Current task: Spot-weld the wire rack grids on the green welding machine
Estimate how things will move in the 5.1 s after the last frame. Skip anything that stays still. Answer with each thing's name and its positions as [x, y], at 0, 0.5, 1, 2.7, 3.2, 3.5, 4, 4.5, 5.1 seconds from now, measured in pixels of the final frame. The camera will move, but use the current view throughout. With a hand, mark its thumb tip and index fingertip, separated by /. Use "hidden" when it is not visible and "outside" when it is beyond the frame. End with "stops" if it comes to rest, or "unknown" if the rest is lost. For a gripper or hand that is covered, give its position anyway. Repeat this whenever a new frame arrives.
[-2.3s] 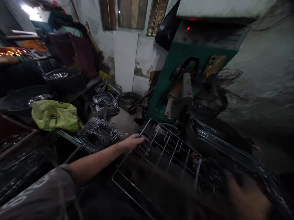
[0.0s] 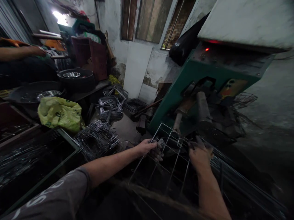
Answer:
wire rack grid: [174, 174] [172, 172] [165, 172] [160, 184] [160, 188] [160, 186] [157, 183] [160, 180] [161, 179]
thin metal rod: hidden hidden hidden hidden hidden hidden [164, 187] [165, 184] [161, 180]
left hand: [158, 143]/[159, 147] [158, 143]/[158, 147] [146, 140]/[146, 142] [141, 150]/[143, 152] stops
right hand: [191, 145]/[188, 143] [193, 146]/[190, 144] [202, 173]/[197, 175] unknown

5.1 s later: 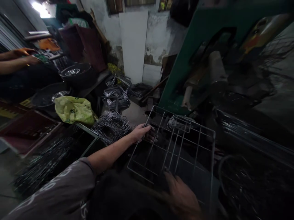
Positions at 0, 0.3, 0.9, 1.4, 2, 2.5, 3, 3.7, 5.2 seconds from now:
wire rack grid: [174, 150] [176, 146] [179, 143] [183, 138] [185, 134] [187, 134] [188, 133] [185, 119] [176, 95]
thin metal rod: [174, 152] [176, 148] [180, 144] [183, 138] [185, 134] [187, 134] [188, 133] [185, 121] [178, 96]
left hand: [152, 126]/[153, 129] [155, 121]/[156, 125] [156, 119]/[157, 123] [160, 113]/[161, 117] [161, 110]/[162, 114] [162, 110]/[164, 114] [162, 110]/[165, 114] [156, 104]/[157, 106] [152, 90]/[154, 92]
right hand: [170, 191]/[162, 173] [173, 185]/[165, 168] [176, 182]/[166, 166] [182, 171]/[174, 158] [184, 166]/[177, 153] [185, 165]/[178, 153] [187, 166]/[179, 154] [194, 147]/[185, 137] [198, 109]/[194, 109]

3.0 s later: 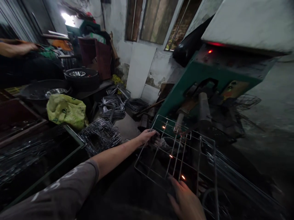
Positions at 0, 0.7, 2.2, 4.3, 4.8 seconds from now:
wire rack grid: [177, 158] [176, 143] [170, 118] [160, 151] [168, 152]
thin metal rod: [177, 157] [176, 145] [172, 120] hidden hidden
left hand: [157, 131]/[158, 135] [152, 123]/[153, 126] [150, 109]/[151, 111] [145, 149]/[139, 145] [151, 148]/[151, 146]
right hand: [173, 194]/[166, 178] [181, 174]/[174, 161] [188, 136]/[184, 135] unknown

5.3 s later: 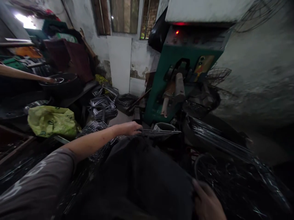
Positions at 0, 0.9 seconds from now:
right hand: [190, 186]/[190, 181] [166, 129]/[168, 131]

